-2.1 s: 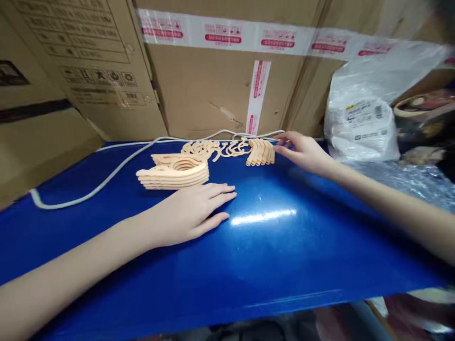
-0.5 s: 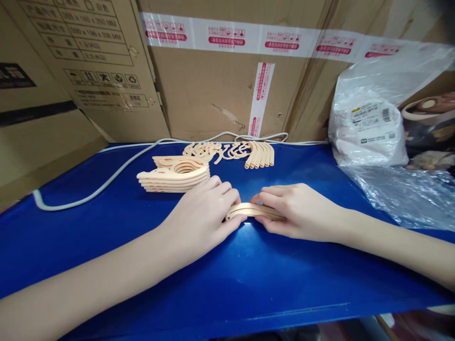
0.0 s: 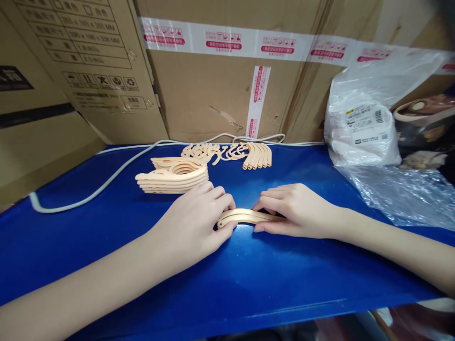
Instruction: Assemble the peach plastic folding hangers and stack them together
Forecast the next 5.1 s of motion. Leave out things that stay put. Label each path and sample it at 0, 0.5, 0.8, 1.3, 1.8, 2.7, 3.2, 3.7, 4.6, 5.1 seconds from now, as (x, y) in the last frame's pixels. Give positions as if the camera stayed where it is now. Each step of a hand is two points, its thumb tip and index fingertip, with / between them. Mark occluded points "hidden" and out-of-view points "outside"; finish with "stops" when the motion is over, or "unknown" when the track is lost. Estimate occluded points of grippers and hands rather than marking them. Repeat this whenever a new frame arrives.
peach plastic hanger hook: hidden (240, 150) (235, 151) (230, 136) (251, 187) (257, 196) stops
left hand: (233, 220)/(231, 218) (239, 217)/(229, 216) (237, 218)/(226, 217) (234, 218)/(225, 216) (236, 217)/(227, 215) (238, 218)/(228, 216) (239, 219)/(229, 216) (240, 218)/(230, 216) (214, 144)/(204, 141) (215, 152)/(206, 148)
right hand: (258, 230)/(258, 218) (239, 155)/(239, 154) (232, 157)/(236, 155) (234, 149)/(233, 149) (260, 197)/(261, 199) (268, 206)/(268, 207) (268, 207)/(268, 207) (269, 206)/(268, 205) (271, 188)/(266, 188) (271, 188)/(266, 187)

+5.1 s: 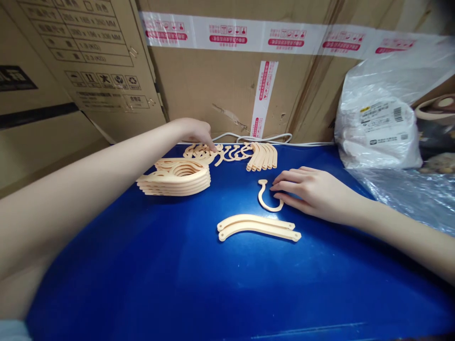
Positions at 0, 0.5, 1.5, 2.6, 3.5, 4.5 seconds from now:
peach plastic hanger arm: (259, 227) (259, 227) (259, 227) (259, 227) (260, 227) (276, 231)
peach plastic hanger hook: (262, 199) (262, 199) (262, 199) (262, 199) (260, 203) (253, 175)
peach plastic hanger connector piece: (212, 150) (214, 144) (236, 183) hidden (235, 188) (235, 188)
left hand: (217, 153)/(207, 148) (223, 145)/(216, 143) (246, 184)/(244, 178) (262, 209)/(254, 206) (245, 233)/(235, 232) (252, 230)/(240, 229)
right hand: (277, 196)/(271, 194) (278, 197)/(273, 194) (278, 200)/(271, 195) (279, 190)/(270, 187) (274, 193)/(271, 192) (252, 190)/(258, 200)

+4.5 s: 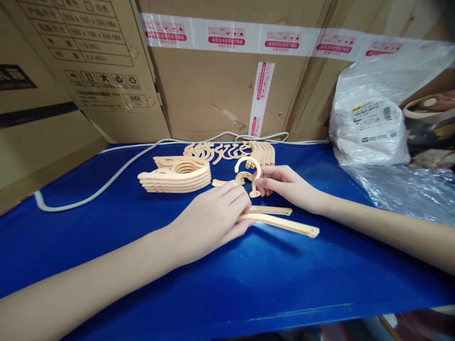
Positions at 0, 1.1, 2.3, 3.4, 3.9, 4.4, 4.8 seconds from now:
peach plastic hanger arm: (276, 222) (228, 204) (226, 201) (241, 197) stops
left hand: (255, 216)/(243, 217) (250, 189)/(245, 206) (241, 203)/(230, 216) (246, 203)/(244, 209) (243, 205)/(242, 206) (233, 207)/(238, 205) (233, 208)/(236, 205)
right hand: (254, 182)/(259, 191) (255, 186)/(256, 191) (257, 178)/(259, 176) (258, 182)/(248, 157) stops

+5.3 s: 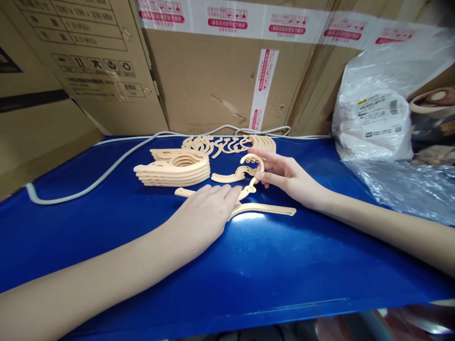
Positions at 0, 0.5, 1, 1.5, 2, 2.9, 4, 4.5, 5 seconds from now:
peach plastic hanger arm: (242, 195) (176, 195) (221, 207) (212, 213) (207, 215) (228, 204) (201, 214) stops
peach plastic hanger arm: (261, 207) (261, 207) (256, 210) (252, 214) (257, 235) (267, 213) (248, 199) stops
peach plastic hanger hook: (259, 167) (257, 166) (244, 169) (243, 168) (240, 169) (247, 172) (232, 165) (236, 170) (238, 169)
left hand: (230, 203)/(238, 197) (242, 198)/(240, 202) (242, 193)/(243, 206) (239, 193)/(245, 189) (242, 189)/(243, 193) (255, 212)/(249, 206) (234, 185)/(241, 186) (235, 185)/(244, 189) (238, 184)/(246, 188)
right hand: (254, 174)/(244, 152) (253, 184)/(244, 152) (246, 219)/(252, 208) (263, 205)/(246, 213) (257, 255)/(254, 217) (248, 205)/(262, 203) (256, 205)/(255, 206) (251, 204)/(253, 195) (252, 203)/(255, 197)

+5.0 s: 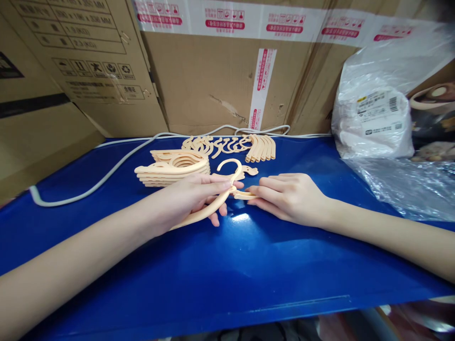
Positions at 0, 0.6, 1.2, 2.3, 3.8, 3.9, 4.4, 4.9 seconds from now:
peach plastic hanger arm: (200, 214) (202, 214) (211, 213) (215, 209) (171, 204) (172, 203) (170, 203) (234, 212)
peach plastic hanger arm: (248, 196) (247, 196) (246, 200) (248, 202) (263, 191) (262, 191) (258, 180) (255, 175)
peach plastic hanger hook: (237, 169) (237, 170) (237, 168) (242, 168) (247, 204) (247, 204) (243, 201) (250, 197)
left hand: (237, 183)/(245, 187) (240, 187)/(247, 190) (241, 191)/(244, 197) (237, 191)/(245, 195) (245, 220)/(235, 220) (245, 219)/(236, 219) (243, 215)/(234, 218) (248, 219)/(244, 213)
right hand: (251, 202)/(254, 196) (251, 203)/(255, 197) (252, 209)/(253, 201) (251, 208)/(255, 206) (253, 221)/(250, 175) (252, 220)/(249, 176) (257, 213)/(254, 205) (260, 191)/(255, 191)

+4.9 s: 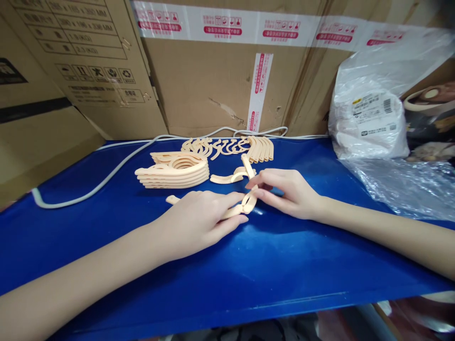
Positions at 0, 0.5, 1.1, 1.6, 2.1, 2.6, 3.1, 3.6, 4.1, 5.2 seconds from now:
peach plastic hanger arm: (231, 211) (249, 210) (255, 203) (255, 202) (255, 202) (251, 202) (247, 207) (246, 214) (249, 217) (254, 208)
peach plastic hanger arm: (251, 176) (251, 156) (251, 175) (252, 178) (251, 178) (246, 179) (256, 177) (257, 183) (259, 184) (269, 168)
peach plastic hanger hook: (246, 197) (244, 170) (254, 186) (254, 188) (253, 188) (251, 187) (250, 183) (254, 190) (256, 192) (261, 180)
peach plastic hanger connector piece: (234, 176) (234, 176) (234, 176) (234, 176) (234, 176) (234, 176) (248, 170) (245, 173) (248, 174) (245, 178)
left hand: (245, 218)/(241, 213) (245, 219)/(251, 213) (239, 208)/(241, 206) (234, 207)/(239, 207) (236, 207)/(237, 208) (235, 181)/(233, 182) (239, 169)/(234, 174) (239, 167)/(234, 173) (238, 169)/(239, 174) (227, 182)/(235, 183)
right hand: (255, 192)/(251, 192) (258, 173)/(258, 173) (266, 181)/(257, 177) (264, 182)/(257, 180) (262, 181)/(257, 180) (251, 191)/(249, 186) (249, 208)/(255, 207) (253, 219)/(251, 213) (254, 223)/(249, 214) (258, 213)/(244, 206)

